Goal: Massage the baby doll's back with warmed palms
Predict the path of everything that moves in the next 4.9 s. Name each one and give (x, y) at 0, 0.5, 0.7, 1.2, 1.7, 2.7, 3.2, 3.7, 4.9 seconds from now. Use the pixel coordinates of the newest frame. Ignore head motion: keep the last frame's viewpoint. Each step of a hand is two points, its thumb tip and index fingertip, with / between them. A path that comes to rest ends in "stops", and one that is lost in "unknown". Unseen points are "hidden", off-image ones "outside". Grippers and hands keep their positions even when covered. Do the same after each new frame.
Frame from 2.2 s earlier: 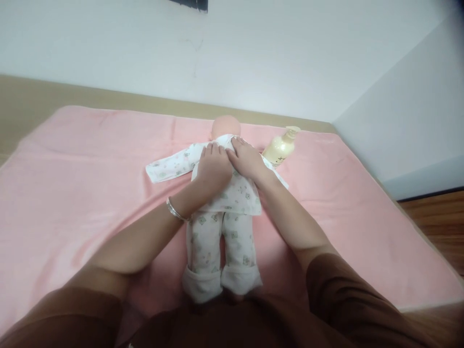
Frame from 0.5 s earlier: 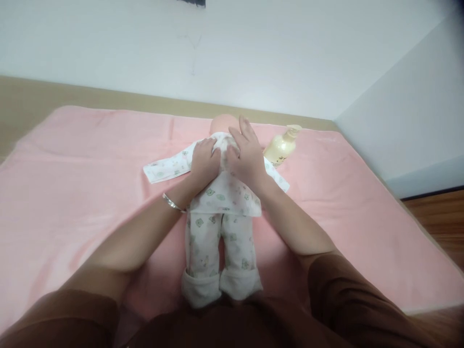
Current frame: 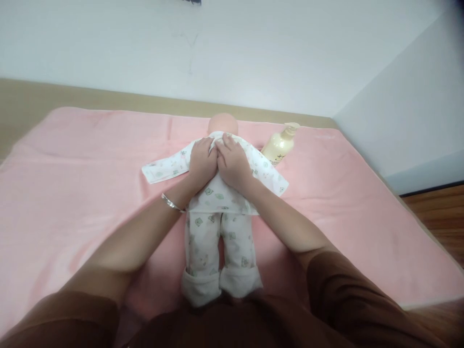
left hand: (213, 147)/(219, 147) (214, 148)/(218, 152) (216, 148)/(218, 154) (242, 128)/(246, 130) (266, 99)/(287, 108) (182, 80)/(220, 79) (185, 59)/(242, 89) unknown
right hand: (224, 152)/(217, 140) (224, 155)/(214, 144) (230, 148)/(216, 135) (269, 117)/(263, 93) (277, 105)/(271, 116) unknown

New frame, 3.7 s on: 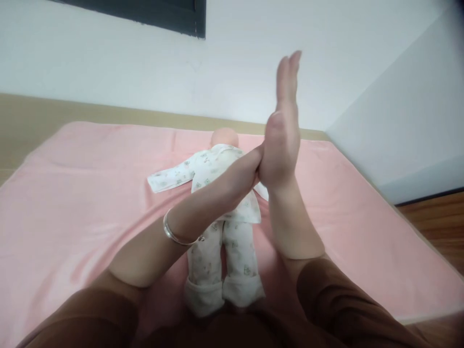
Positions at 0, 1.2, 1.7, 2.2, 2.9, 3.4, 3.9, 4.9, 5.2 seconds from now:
baby doll in white patterned pajamas: (225, 217) (225, 217) (225, 217) (224, 203) (224, 202) (224, 202) (225, 196) (223, 201) (225, 201)
right hand: (268, 112)/(273, 47) (209, 142)/(204, 116) (226, 136)/(217, 126) (214, 156)/(211, 145) (222, 160)/(220, 148) (218, 166)/(217, 151) (198, 199)/(175, 185) (193, 197)/(187, 187) (209, 172)/(205, 157)

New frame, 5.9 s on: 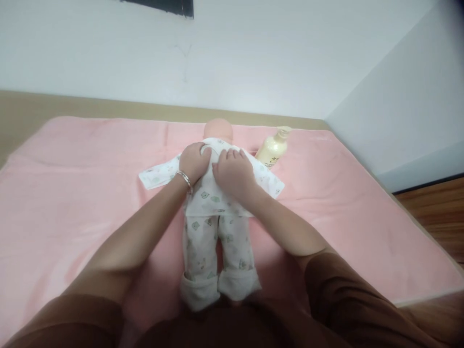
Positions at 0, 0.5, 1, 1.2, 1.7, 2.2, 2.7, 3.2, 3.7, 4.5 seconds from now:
left hand: (208, 149)/(210, 149) (214, 154)/(215, 156) (216, 158)/(216, 160) (210, 151)/(212, 156) (213, 151)/(213, 158) (211, 148)/(211, 156) (211, 153)/(212, 157) (212, 153)/(213, 161) (212, 149)/(213, 155) (212, 149)/(211, 158)
right hand: (218, 159)/(226, 152) (221, 151)/(225, 152) (222, 149)/(228, 152) (219, 158)/(221, 160) (221, 150)/(226, 144) (219, 156)/(222, 157) (219, 154)/(226, 154) (221, 150)/(228, 151) (222, 148)/(227, 148) (220, 154)/(228, 152)

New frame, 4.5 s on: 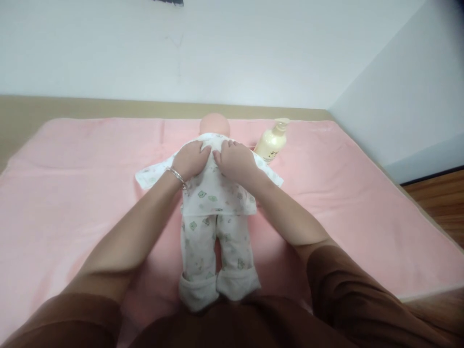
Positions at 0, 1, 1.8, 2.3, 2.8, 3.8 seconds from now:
left hand: (207, 146)/(207, 156) (213, 155)/(214, 155) (207, 148)/(208, 144) (207, 146)/(209, 151) (204, 145)/(210, 151) (214, 94)/(239, 106)
right hand: (215, 151)/(225, 149) (220, 145)/(225, 151) (216, 147)/(214, 135) (215, 151)/(204, 131) (212, 156)/(202, 141) (284, 92)/(296, 49)

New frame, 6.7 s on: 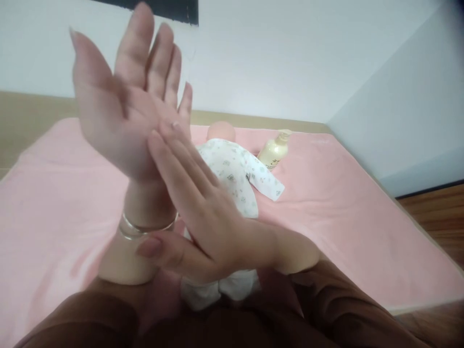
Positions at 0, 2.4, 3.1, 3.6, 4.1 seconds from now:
baby doll in white patterned pajamas: (231, 182) (231, 182) (231, 182) (214, 198) (218, 195)
left hand: (79, 81)/(153, 16) (229, 136)/(251, 120) (212, 146)/(218, 143) (203, 157)/(210, 148) (199, 155)/(204, 150)
right hand: (149, 248)/(149, 141) (243, 136)/(233, 82) (215, 144)/(206, 147) (213, 153)/(207, 146) (208, 173)/(209, 156)

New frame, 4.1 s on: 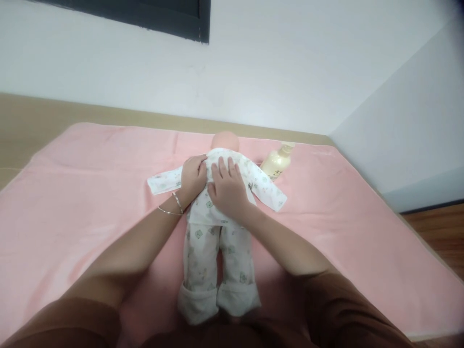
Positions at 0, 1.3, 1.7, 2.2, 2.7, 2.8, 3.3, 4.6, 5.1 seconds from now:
left hand: (202, 163)/(208, 158) (212, 163)/(212, 166) (224, 171)/(225, 160) (222, 169)/(217, 157) (221, 171)/(221, 168) (223, 173)/(222, 168) (217, 163)/(218, 159) (220, 168)/(221, 160) (218, 165)/(220, 166)
right hand: (211, 181)/(213, 164) (198, 185)/(195, 167) (228, 162)/(233, 155) (228, 160)/(234, 156) (228, 165)/(232, 159) (228, 162)/(235, 154) (225, 166)/(228, 159) (228, 160)/(233, 158) (228, 166)/(228, 163)

